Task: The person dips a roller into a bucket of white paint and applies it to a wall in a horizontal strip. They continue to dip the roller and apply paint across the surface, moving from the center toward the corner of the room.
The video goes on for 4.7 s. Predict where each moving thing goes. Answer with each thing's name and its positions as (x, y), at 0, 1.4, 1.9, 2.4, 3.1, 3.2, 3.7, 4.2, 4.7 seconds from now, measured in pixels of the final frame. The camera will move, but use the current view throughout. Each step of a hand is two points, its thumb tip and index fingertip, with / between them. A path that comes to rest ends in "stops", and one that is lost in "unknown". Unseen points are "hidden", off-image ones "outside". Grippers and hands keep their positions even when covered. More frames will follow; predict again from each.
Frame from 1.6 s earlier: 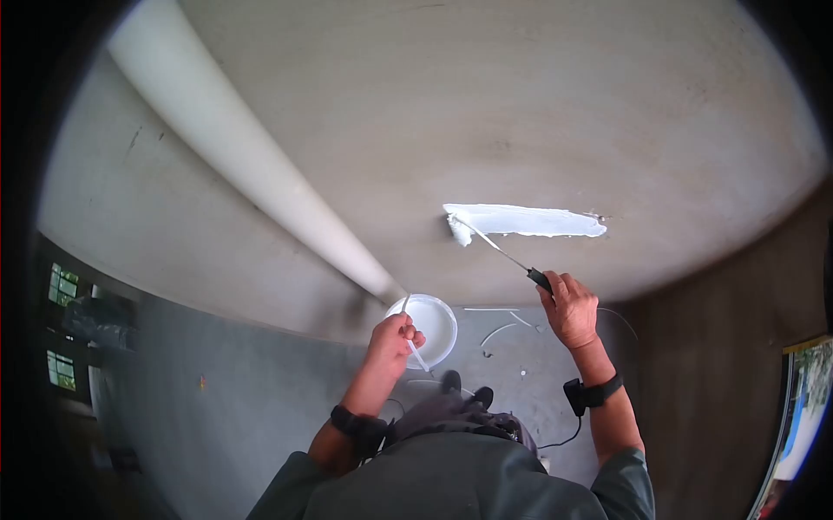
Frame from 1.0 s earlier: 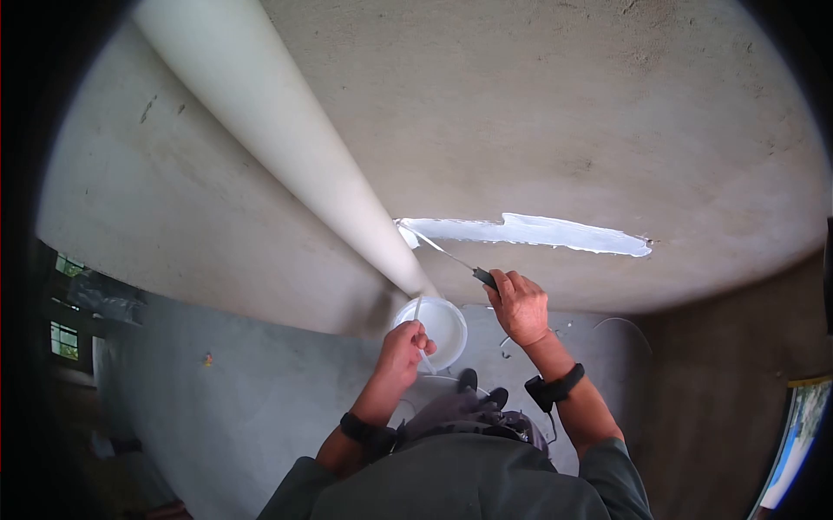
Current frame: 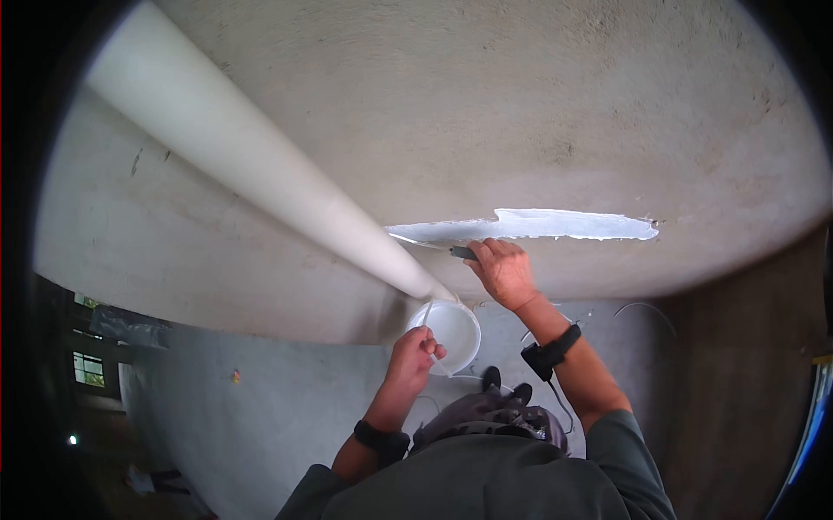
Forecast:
white paint bucket: (444, 335) (482, 354) (484, 355) (469, 353) (440, 348) (439, 348) (444, 337) (459, 347) (470, 349)
small paint roller with dark handle: (429, 246) (570, 247) (592, 247) (519, 240) (431, 236) (425, 234) (424, 236) (433, 236) (478, 236)
left hand: (425, 330)/(429, 336) (457, 342)/(464, 351) (459, 344)/(466, 352) (446, 346)/(453, 353) (420, 345)/(426, 351) (417, 344)/(425, 350) (418, 339)/(418, 346) (423, 339)/(427, 347) (442, 342)/(444, 349)
right hand: (469, 264)/(475, 249) (617, 285)/(625, 273) (638, 287)/(645, 274) (574, 274)/(581, 259) (486, 258)/(490, 240) (478, 256)/(482, 239) (455, 253)/(457, 237) (476, 258)/(482, 242) (531, 261)/(536, 246)

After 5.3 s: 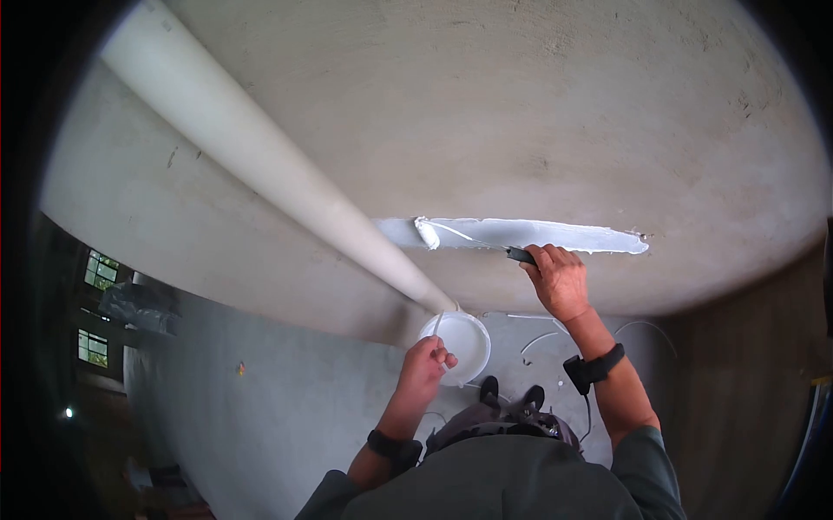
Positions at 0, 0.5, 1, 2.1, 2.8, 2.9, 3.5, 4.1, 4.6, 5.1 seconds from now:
small paint roller with dark handle: (474, 239) (473, 241) (474, 243) (542, 251) (485, 248) (480, 247) (440, 245) (519, 252) (506, 250) (437, 244)
right hand: (527, 266)/(532, 251) (528, 268)/(532, 252) (528, 272)/(533, 255) (591, 292)/(597, 277) (535, 280)/(542, 265) (529, 278)/(536, 263) (487, 269)/(493, 254) (565, 287)/(571, 273) (553, 287)/(560, 272) (481, 268)/(487, 256)

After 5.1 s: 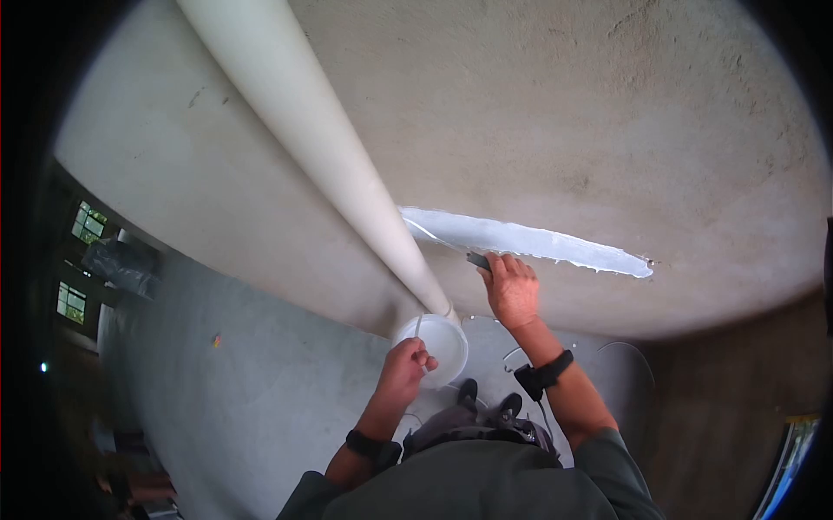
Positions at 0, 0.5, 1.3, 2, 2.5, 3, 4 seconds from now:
white paint bucket: (433, 350) (437, 346) (489, 385) (514, 396) (513, 398) (519, 395) (491, 391)
small paint roller with dark handle: (439, 239) (458, 243) (620, 281) (691, 308) (671, 294) (670, 293) (579, 270)
left hand: (413, 340)/(421, 349) (418, 336)/(422, 346) (461, 368)/(465, 377) (491, 384)/(495, 393) (492, 387)/(497, 394) (495, 384)/(500, 393) (468, 381)/(476, 392)
right hand: (482, 272)/(490, 260) (501, 274)/(511, 261) (660, 328)/(671, 313) (715, 354)/(726, 342) (702, 339)/(713, 324) (700, 338)/(711, 325) (627, 309)/(637, 293)

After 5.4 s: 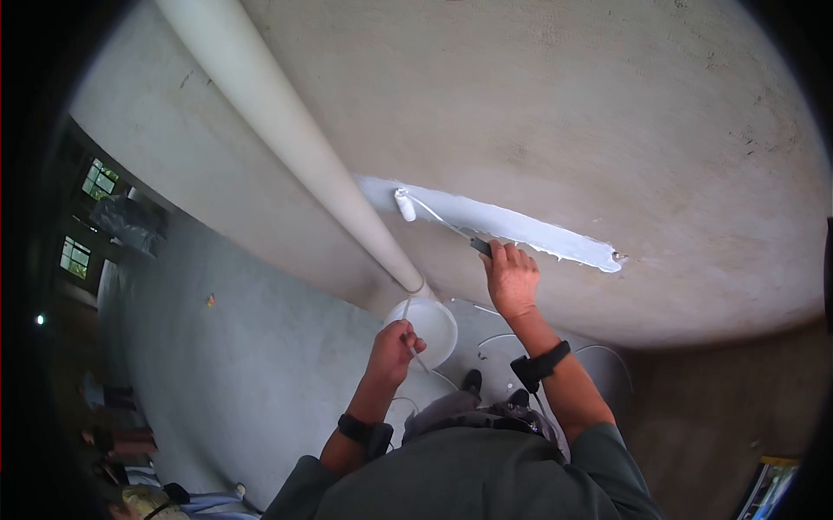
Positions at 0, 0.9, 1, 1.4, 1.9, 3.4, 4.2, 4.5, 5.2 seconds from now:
white paint bucket: (423, 333) (475, 356) (480, 358) (498, 367) (507, 370) (544, 365) (527, 339) (522, 336) (530, 340)
small paint roller with dark handle: (444, 222) (590, 281) (602, 285) (641, 304) (656, 306) (580, 370) (555, 360) (559, 355) (573, 350)
left hand: (403, 322)/(409, 329) (455, 344)/(460, 353) (460, 348)/(466, 357) (478, 355)/(484, 363) (488, 359)/(493, 367) (530, 350)/(535, 360) (517, 323)/(520, 332) (511, 320)/(516, 329) (520, 323)/(524, 331)
right hand: (484, 258)/(494, 245) (617, 326)/(628, 314) (627, 332)/(638, 321) (661, 345)/(673, 333) (677, 347)/(688, 334) (611, 391)/(612, 391) (602, 380)/(598, 367) (604, 382)/(606, 367) (607, 382)/(598, 395)

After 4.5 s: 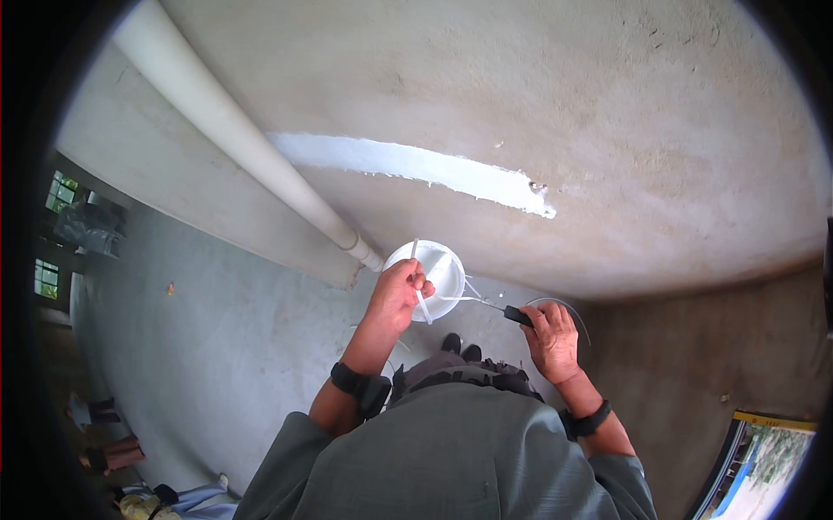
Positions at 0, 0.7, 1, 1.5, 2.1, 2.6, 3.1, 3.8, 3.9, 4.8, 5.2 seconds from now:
white paint bucket: (426, 278) (435, 282) (460, 289) (498, 290) (509, 275) (504, 279) (495, 277) (475, 275) (475, 276) (452, 284) (402, 294)
small paint roller with dark handle: (471, 298) (494, 292) (506, 297) (566, 263) (601, 231) (630, 253) (572, 224) (577, 223) (576, 223) (492, 194) (416, 175)
left hand: (413, 262)/(418, 270) (422, 264)/(427, 273) (441, 268)/(447, 279) (478, 266)/(484, 274) (494, 257)/(498, 263) (489, 263)/(493, 269) (480, 261)/(484, 269) (463, 259)/(468, 268) (463, 260)/(468, 269) (437, 274)/(442, 282) (390, 285)/(395, 290)
right hand: (528, 328)/(527, 311) (535, 328)/(528, 342) (552, 334)/(554, 330) (602, 308)/(610, 300) (633, 276)/(643, 266) (656, 294)/(665, 284) (608, 265)/(619, 254) (614, 270)/(623, 260) (612, 269)/(620, 260) (537, 234)/(546, 223) (464, 209)/(472, 197)

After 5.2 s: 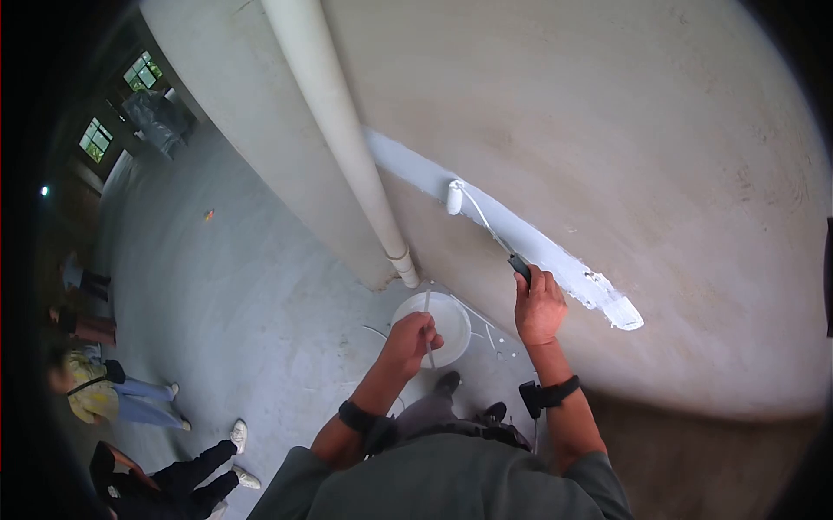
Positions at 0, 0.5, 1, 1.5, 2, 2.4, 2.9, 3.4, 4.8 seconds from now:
white paint bucket: (433, 329) (387, 319) (374, 318) (348, 293) (321, 278) (314, 281) (311, 277) (322, 275) (351, 289)
small paint roller with dark handle: (489, 227) (418, 180) (411, 175) (383, 169) (386, 165) (374, 154) (375, 156) (375, 157) (415, 187)
left hand: (425, 317)/(428, 323) (378, 308)/(380, 314) (357, 305)/(361, 312) (339, 286)/(344, 292) (326, 275)/(330, 283) (324, 276)/(327, 284) (319, 272)/(323, 280) (322, 272)/(325, 280) (337, 279)/(338, 288)
right hand: (519, 276)/(531, 268) (452, 225)/(464, 217) (442, 217)/(454, 210) (398, 189)/(408, 183) (403, 191)/(412, 184) (389, 174)/(397, 166) (388, 176)/(397, 167) (394, 177)/(404, 170) (439, 230)/(452, 224)

